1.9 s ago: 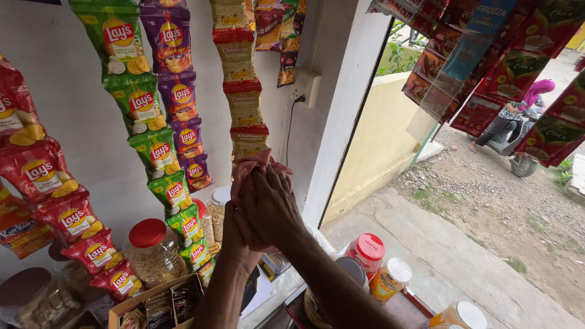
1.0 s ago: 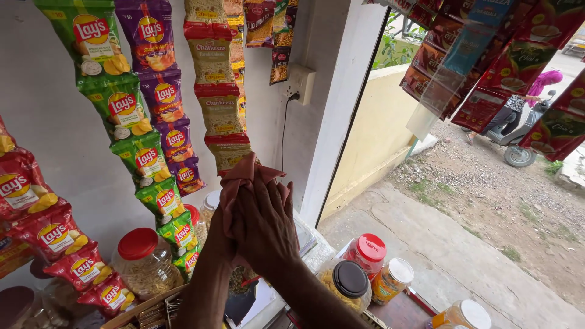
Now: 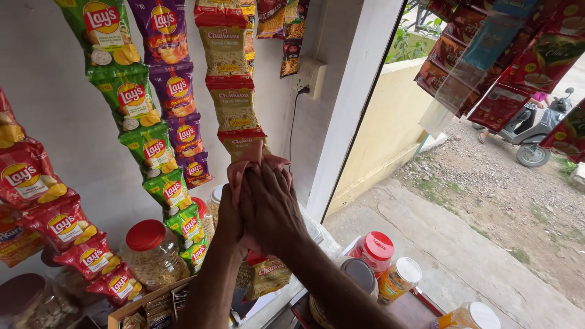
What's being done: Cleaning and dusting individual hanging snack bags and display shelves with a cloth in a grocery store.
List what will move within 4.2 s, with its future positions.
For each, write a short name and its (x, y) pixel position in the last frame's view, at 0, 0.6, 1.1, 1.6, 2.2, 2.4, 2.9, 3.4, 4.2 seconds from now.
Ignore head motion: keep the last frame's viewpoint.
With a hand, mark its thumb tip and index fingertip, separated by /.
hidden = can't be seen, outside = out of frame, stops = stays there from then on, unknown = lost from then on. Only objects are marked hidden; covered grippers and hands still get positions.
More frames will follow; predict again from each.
pink cloth: (249, 170) (250, 155) (248, 130) (241, 135) (258, 183) (262, 185) (265, 187) (266, 194) (281, 195)
strip of red-and-gold Chatkeens snack packets: (243, 144) (237, 130) (247, 98) (234, 102) (241, 130) (244, 135) (260, 144) (262, 150) (269, 146)
left hand: (236, 175)/(258, 167) (226, 188)/(245, 179) (248, 178)/(251, 158) (230, 174)/(252, 163) (226, 160)/(272, 171) (231, 168)/(264, 186) (246, 187)/(273, 185) (249, 196)/(286, 189) (261, 194)/(290, 188)
right hand: (245, 195)/(250, 166) (239, 188)/(251, 152) (241, 159)/(254, 128) (235, 170)/(244, 138) (248, 226)/(257, 192) (253, 225)/(261, 193) (257, 225)/(265, 193) (258, 234)/(269, 199) (273, 237)/(281, 203)

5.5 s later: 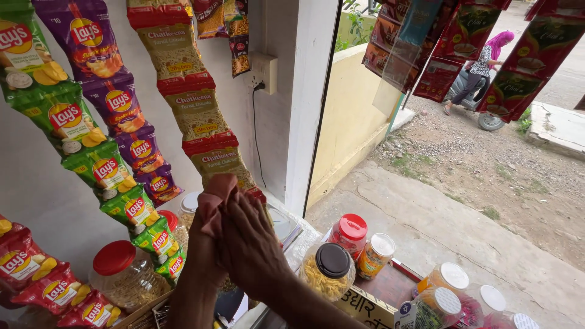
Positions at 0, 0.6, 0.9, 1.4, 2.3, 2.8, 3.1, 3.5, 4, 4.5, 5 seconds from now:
pink cloth: (216, 203) (234, 194) (233, 194) (223, 195) (223, 181) (215, 201) (225, 185) (230, 164) (216, 195) (203, 214) (203, 217)
strip of red-and-gold Chatkeens snack packets: (212, 151) (213, 146) (213, 147) (208, 145) (203, 140) (183, 149) (199, 141) (190, 142) (182, 144) (182, 149) (188, 149)
left hand: (221, 205)/(229, 185) (223, 205)/(240, 190) (218, 214)/(239, 206) (220, 203)/(241, 183) (217, 207)/(235, 193) (202, 202)/(233, 180) (212, 212)/(229, 202) (216, 205)/(240, 196) (220, 189)/(237, 175) (197, 200)/(225, 186) (204, 222)/(219, 209)
right hand: (219, 239)/(222, 206) (234, 230)/(239, 199) (232, 230)/(240, 198) (220, 242)/(225, 204) (220, 210)/(231, 177) (218, 239)/(228, 202) (224, 206)/(232, 173) (227, 189)/(239, 159) (221, 223)/(231, 191) (211, 255)/(213, 214) (201, 258)/(214, 213)

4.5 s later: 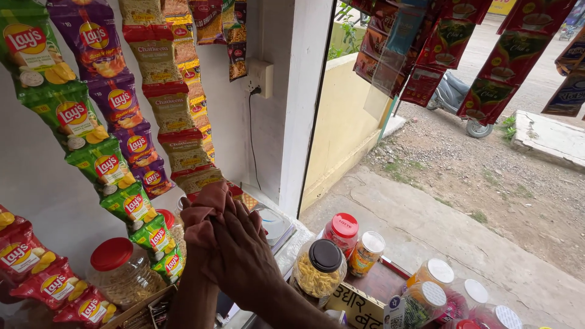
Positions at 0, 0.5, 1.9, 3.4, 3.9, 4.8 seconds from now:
pink cloth: (207, 214) (206, 217) (203, 212) (179, 184) (181, 166) (189, 161)
strip of red-and-gold Chatkeens snack packets: (185, 152) (192, 151) (186, 152) (170, 138) (184, 129) (188, 125)
left hand: (199, 201)/(226, 188) (206, 221)/(220, 210) (183, 203)/(210, 195) (175, 180)/(187, 168) (175, 168)/(204, 151) (186, 160)/(211, 145)
right hand: (214, 253)/(216, 214) (205, 256)/(217, 213) (207, 226)/(208, 201) (180, 212)/(186, 178) (183, 194)/(190, 163) (192, 179)/(197, 151)

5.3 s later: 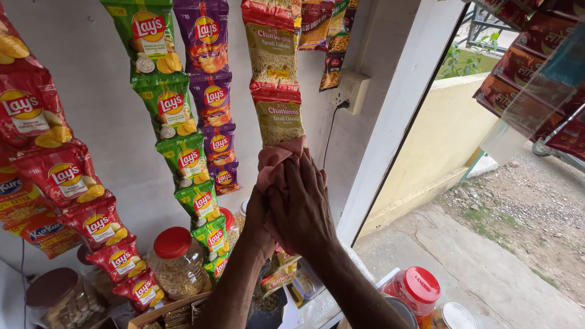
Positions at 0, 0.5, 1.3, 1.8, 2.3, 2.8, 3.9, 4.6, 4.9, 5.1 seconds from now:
pink cloth: (276, 166) (278, 159) (256, 152) (252, 106) (266, 79) (245, 86) (239, 38) (242, 37) outside outside
strip of red-and-gold Chatkeens snack packets: (280, 126) (282, 121) (263, 118) (266, 75) (266, 54) (243, 42) (253, 7) outside (246, 92) (246, 87)
left hand: (267, 177)/(292, 168) (271, 162)/(293, 152) (237, 128)/(271, 131) (239, 115)/(273, 112) (247, 95)/(276, 94) (229, 74)/(249, 87) (215, 29)/(258, 38) outside/(257, 27) (215, 3)/(261, 6) outside
right hand: (273, 192)/(285, 159) (273, 182)/(292, 150) (254, 168)/(271, 144) (247, 123)/(267, 94) (263, 105)/(280, 73) (241, 113)/(250, 79) (226, 83)/(236, 52) (230, 76)/(246, 39) (243, 12)/outside outside

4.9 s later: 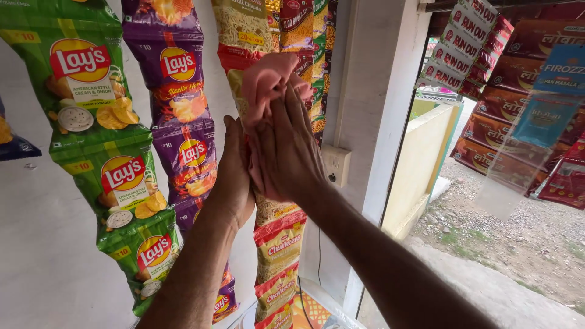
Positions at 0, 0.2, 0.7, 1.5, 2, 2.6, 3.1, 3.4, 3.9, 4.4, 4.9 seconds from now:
pink cloth: (267, 91) (268, 83) (253, 20) (236, 11) (248, 49) (258, 66) (285, 194) (297, 204) (310, 224) (311, 244) (311, 261)
strip of red-and-gold Chatkeens snack packets: (274, 208) (273, 202) (280, 156) (274, 136) (265, 162) (271, 175) (273, 156) (282, 166) (296, 183) (299, 195) (294, 201)
left hand: (225, 117)/(273, 107) (227, 106)/(263, 96) (238, 81)/(261, 72) (228, 48)/(263, 49) (240, 69)/(263, 72) (233, 66)/(267, 67) (262, 146)/(271, 139) (279, 188)/(283, 180) (286, 209)/(295, 206) (292, 230)/(299, 225) (289, 239)/(299, 237)
right hand: (261, 122)/(274, 87) (267, 109)/(278, 74) (253, 32)/outside (248, 10)/outside (245, 73)/(239, 50) (266, 108)/(275, 71) (276, 220)/(282, 197) (293, 231)/(286, 208) (301, 258)/(297, 232) (304, 282)/(303, 248) (304, 299)/(302, 267)

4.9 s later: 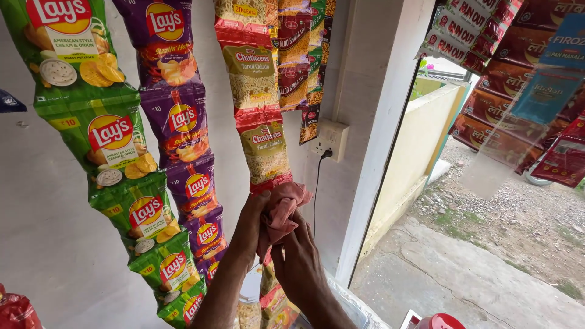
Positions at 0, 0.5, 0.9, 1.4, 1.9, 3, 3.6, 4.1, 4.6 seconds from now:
pink cloth: (282, 212) (285, 236) (282, 234) (280, 225) (286, 223) (282, 187) (275, 161) (281, 164) (319, 191)
strip of red-and-gold Chatkeens snack packets: (265, 155) (265, 159) (261, 157) (260, 153) (227, 142) stops
strip of yellow Haldiram's snack packets: (274, 55) (274, 55) (274, 55) (274, 55) (274, 55) (274, 55) (232, 106) (238, 106) (324, 140)
left hand: (265, 193)/(275, 194) (264, 206)/(273, 202) (264, 207)/(268, 198) (264, 217)/(264, 217) (272, 214)/(279, 214) (270, 175)/(262, 171) (271, 151)/(245, 135) (274, 160)/(273, 159) (300, 185)/(324, 181)
right hand: (274, 244)/(273, 216) (273, 262)/(273, 237) (269, 258)/(274, 239) (273, 248)/(274, 238) (282, 243)/(282, 233) (285, 201)/(285, 191) (281, 173)/(280, 160) (285, 175)/(282, 162) (322, 209)/(319, 185)

